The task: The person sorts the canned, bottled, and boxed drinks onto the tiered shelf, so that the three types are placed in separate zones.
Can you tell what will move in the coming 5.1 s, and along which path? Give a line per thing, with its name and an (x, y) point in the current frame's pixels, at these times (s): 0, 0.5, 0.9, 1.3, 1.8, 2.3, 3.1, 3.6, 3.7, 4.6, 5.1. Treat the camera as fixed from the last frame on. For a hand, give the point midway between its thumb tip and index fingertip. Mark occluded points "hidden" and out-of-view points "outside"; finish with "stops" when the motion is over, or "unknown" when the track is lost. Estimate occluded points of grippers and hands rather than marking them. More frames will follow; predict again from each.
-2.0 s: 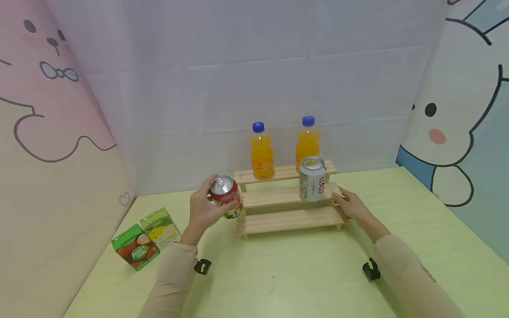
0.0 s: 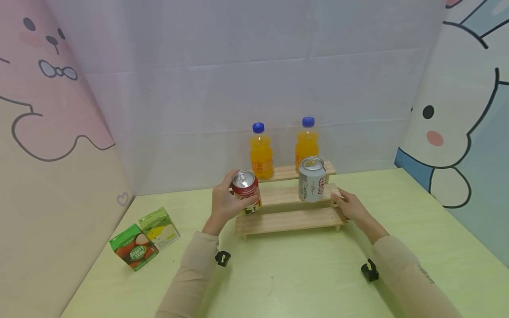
red cola can: (247, 192) (253, 190) (258, 187) (262, 186) (265, 183) stops
left hand: (248, 184) (254, 181) (261, 179) (264, 177) (268, 173) (265, 174) (249, 198) (233, 209) (229, 211) (190, 219) (166, 216)

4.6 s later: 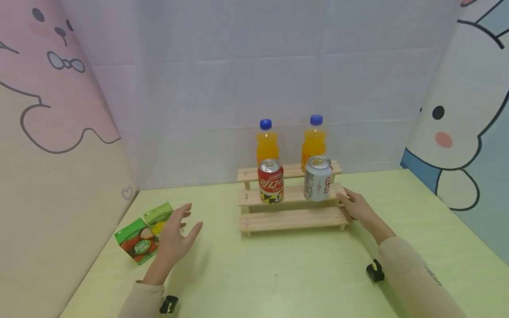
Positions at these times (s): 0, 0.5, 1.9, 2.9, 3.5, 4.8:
yellow-green lemon drink carton: (159, 220) (159, 220) (166, 224) (172, 218) (178, 214) (206, 211)
left hand: (195, 215) (171, 211) (155, 220) (165, 211) (170, 210) (197, 208)

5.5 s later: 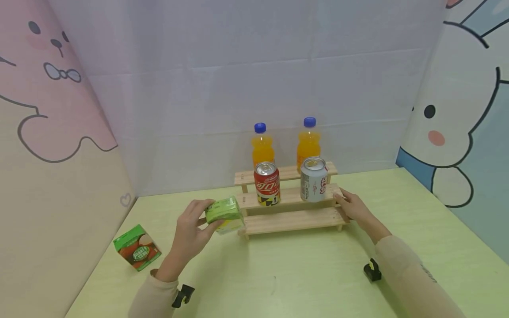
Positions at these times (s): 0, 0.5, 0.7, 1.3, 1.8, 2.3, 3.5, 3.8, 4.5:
yellow-green lemon drink carton: (226, 216) (244, 218) (250, 218) (267, 218) (281, 215) (295, 213) (320, 209) stops
left hand: (218, 214) (237, 216) (243, 215) (261, 214) (276, 210) (290, 209) (315, 203) (316, 200) (314, 197)

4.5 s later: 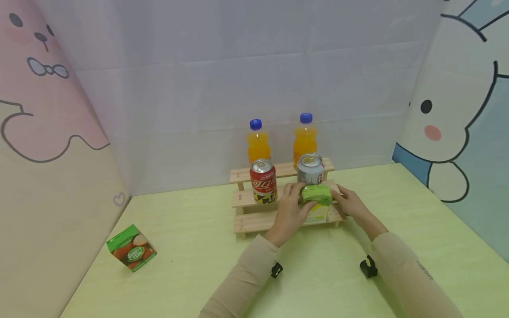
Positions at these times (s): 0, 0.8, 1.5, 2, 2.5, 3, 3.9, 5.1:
left hand: (310, 195) (305, 198) (291, 206) (275, 208) (251, 209) (227, 208) (187, 210) (137, 218)

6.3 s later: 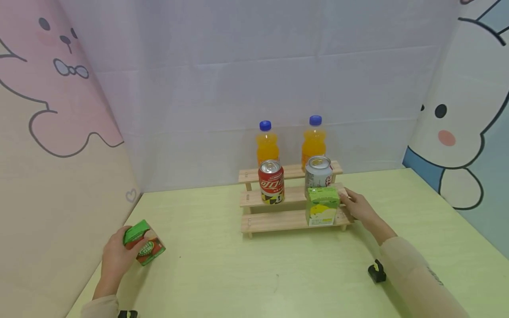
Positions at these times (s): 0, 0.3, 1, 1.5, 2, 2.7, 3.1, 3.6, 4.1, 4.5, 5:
green and red juice carton: (144, 243) (144, 243) (151, 235) (162, 226) (172, 222) (190, 216) (202, 214) (220, 212) (236, 212) (250, 213) (263, 212)
left hand: (137, 233) (137, 234) (146, 227) (156, 221) (166, 218) (186, 214) (199, 210) (217, 209) (234, 210) (248, 211) (262, 208)

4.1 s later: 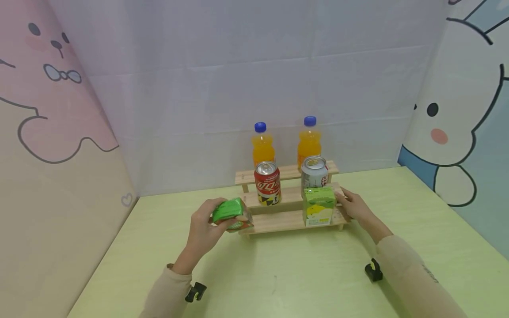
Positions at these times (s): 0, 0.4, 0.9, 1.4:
green and red juice carton: (232, 215) (246, 215) (259, 214) (269, 213)
left hand: (230, 213) (245, 213) (259, 210) (271, 208)

